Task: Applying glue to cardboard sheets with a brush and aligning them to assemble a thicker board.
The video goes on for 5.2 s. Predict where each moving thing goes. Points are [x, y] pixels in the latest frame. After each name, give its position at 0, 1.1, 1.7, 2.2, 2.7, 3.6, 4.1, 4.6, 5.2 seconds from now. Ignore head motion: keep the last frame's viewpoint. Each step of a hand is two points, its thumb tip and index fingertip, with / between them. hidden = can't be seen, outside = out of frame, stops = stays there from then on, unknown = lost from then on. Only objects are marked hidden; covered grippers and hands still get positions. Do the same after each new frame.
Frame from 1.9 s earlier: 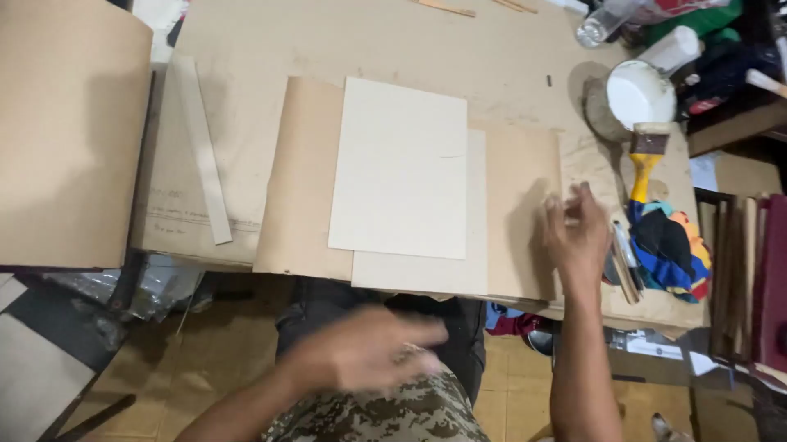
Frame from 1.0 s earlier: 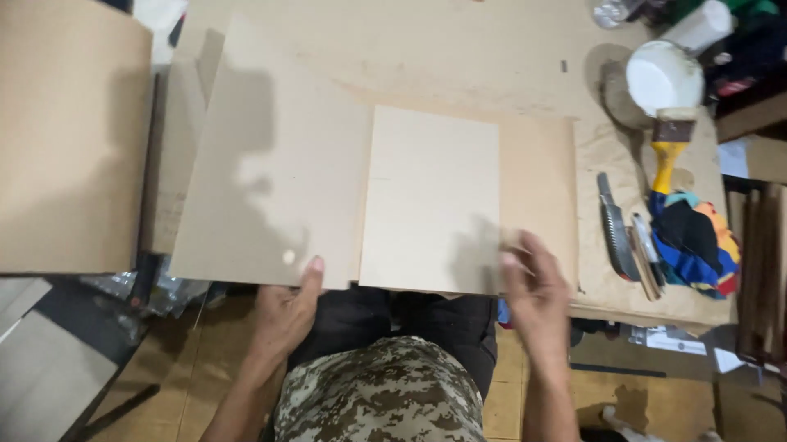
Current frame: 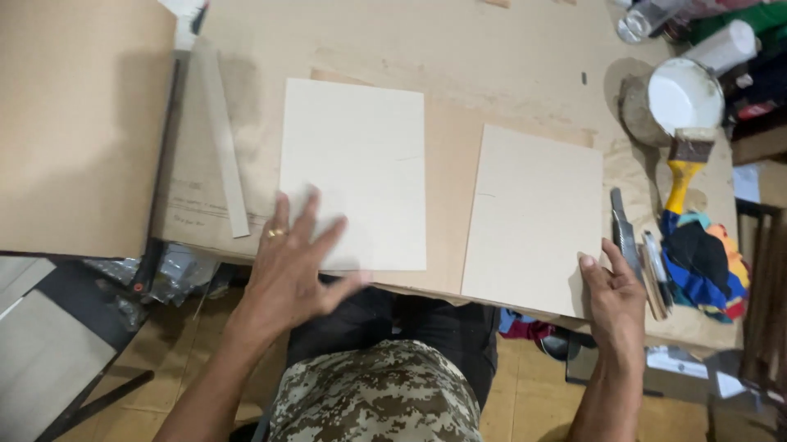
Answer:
pale cardboard sheet: [354, 176] [383, 189] [384, 182] [386, 183] [384, 183] [380, 190] [396, 187] [398, 187] [387, 171]
beige cardboard sheet: [535, 221] [511, 214] [511, 205] [513, 204] [512, 205] [510, 216] [520, 215] [523, 214] [515, 202]
left hand: [365, 277]/[345, 216] [374, 239]/[341, 191] [375, 238]/[342, 186] [376, 238]/[340, 184] [374, 239]/[340, 186] [352, 209]/[322, 180] [354, 190]/[334, 169] [359, 189]/[337, 169] [329, 189]/[278, 175]
right hand: [585, 259]/[603, 242] [556, 251]/[579, 238] [564, 252]/[584, 237] [548, 248]/[578, 231] [548, 250]/[576, 232] [548, 253]/[568, 242] [586, 257]/[593, 243] [585, 255]/[595, 244] [631, 261]/[646, 244]

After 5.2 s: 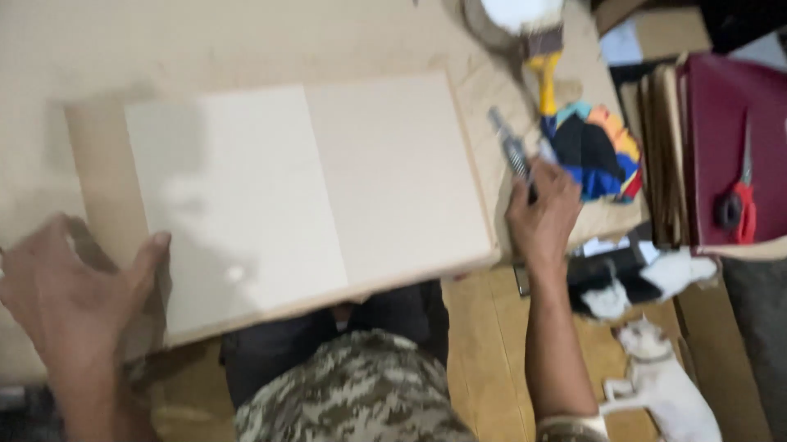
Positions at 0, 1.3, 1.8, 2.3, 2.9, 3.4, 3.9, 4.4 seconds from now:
grey utility knife: [515, 155] [532, 149] stops
left hand: [161, 238]/[84, 251] [62, 213]/[25, 180] [118, 226]/[113, 205] [108, 242]/[107, 225] [142, 222]/[123, 204] [309, 199]/[290, 140] [258, 200]/[245, 173] [100, 248]/[92, 227]
right hand: [521, 181]/[529, 158] [449, 192]/[463, 180] unknown

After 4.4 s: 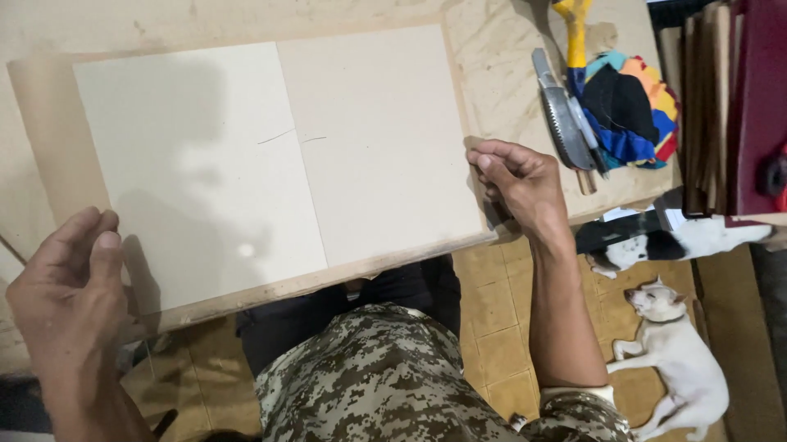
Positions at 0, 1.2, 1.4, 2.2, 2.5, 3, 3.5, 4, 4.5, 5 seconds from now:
bunch of cardboard strips: [10, 264] [10, 264] [10, 264] [10, 264] [10, 264] [10, 264] [10, 264] [10, 264] [10, 264] outside
left hand: [108, 234]/[97, 212] [108, 242]/[101, 217] [110, 239]/[108, 218] [94, 235]/[110, 206] [93, 236]/[108, 207] [123, 346]/[130, 327] [161, 338]/[129, 339] [136, 325]/[156, 312] [54, 353]/[23, 342] [33, 261]/[35, 242]
right hand: [480, 155]/[474, 146] [482, 156]/[472, 143] [484, 156]/[475, 146] [487, 151]/[482, 144] [487, 150]/[485, 140] [491, 154]/[486, 136] [475, 140]/[470, 131] [338, 210]/[341, 190] [341, 211]/[344, 191] [403, 232]/[406, 209]

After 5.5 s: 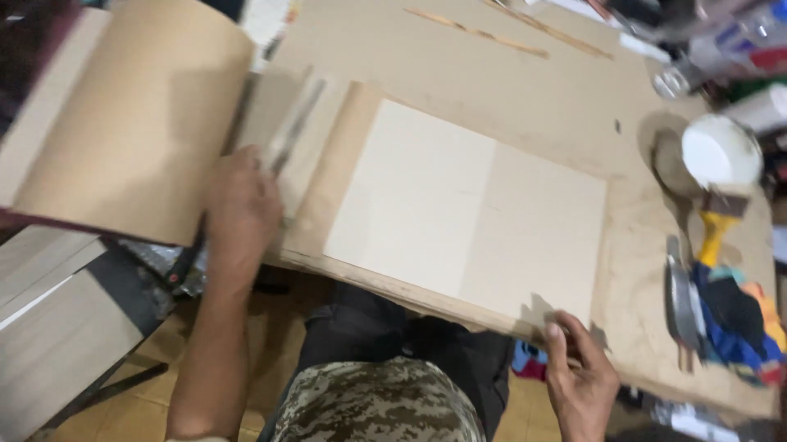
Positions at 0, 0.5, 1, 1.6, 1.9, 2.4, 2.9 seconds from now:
narrow cardboard strip: [293, 129] [468, 228] [469, 245] [430, 198] [426, 188] stops
left hand: [265, 179]/[262, 151] [424, 271]/[434, 257] [433, 294]/[435, 284] [414, 225]/[402, 220] [372, 213]/[372, 203] [421, 385]/[407, 377] [350, 195]/[351, 180]
right hand: [554, 329]/[556, 318] [482, 305]/[477, 279] [455, 254]/[451, 252] [613, 324]/[615, 311] [641, 318]/[639, 311] [632, 310]/[630, 304] [632, 301]/[628, 295]

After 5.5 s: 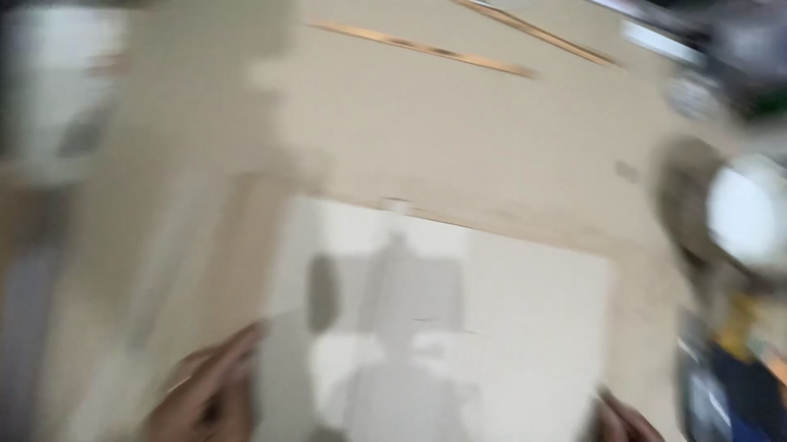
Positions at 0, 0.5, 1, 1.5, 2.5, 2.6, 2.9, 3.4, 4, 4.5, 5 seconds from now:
yellow-handled glue brush: [738, 325] [738, 325] [738, 325] [738, 325] [738, 325] [738, 325] [738, 325] [738, 325] [738, 325] [756, 301] outside
right hand: [611, 416]/[599, 394] [610, 425]/[611, 415] [621, 409]/[619, 393] [623, 417]/[615, 397] [626, 414]/[618, 398] [622, 419]/[615, 401] [625, 407]/[615, 388] [624, 414]/[619, 396] [619, 393]/[606, 375] outside/[732, 293] outside

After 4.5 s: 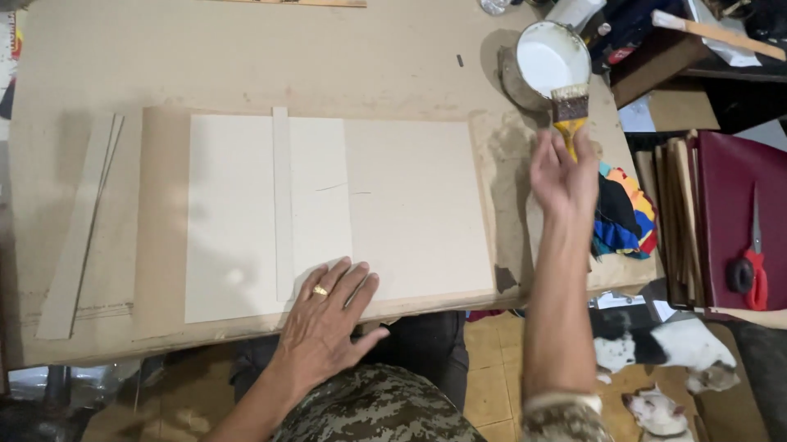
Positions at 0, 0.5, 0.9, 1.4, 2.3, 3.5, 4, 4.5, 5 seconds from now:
yellow-handled glue brush: [569, 129] [617, 75] [579, 53] [620, 41] [608, 69] [432, 198] [424, 231] [408, 208] [388, 202]
left hand: [387, 332]/[374, 279] [386, 320]/[374, 280] [373, 318]/[375, 278] [372, 319]/[375, 277] [354, 301]/[379, 274] [372, 298]/[374, 273] [372, 293]/[377, 273] [371, 291]/[377, 272] [365, 285]/[370, 271]
right hand: [583, 128]/[554, 130] [595, 67]/[615, 58] [562, 58]/[581, 53] [604, 41]/[615, 35] [627, 71]/[612, 77] [429, 207]/[421, 206] [458, 234]/[424, 250] [416, 213]/[417, 237] [394, 215]/[375, 209]

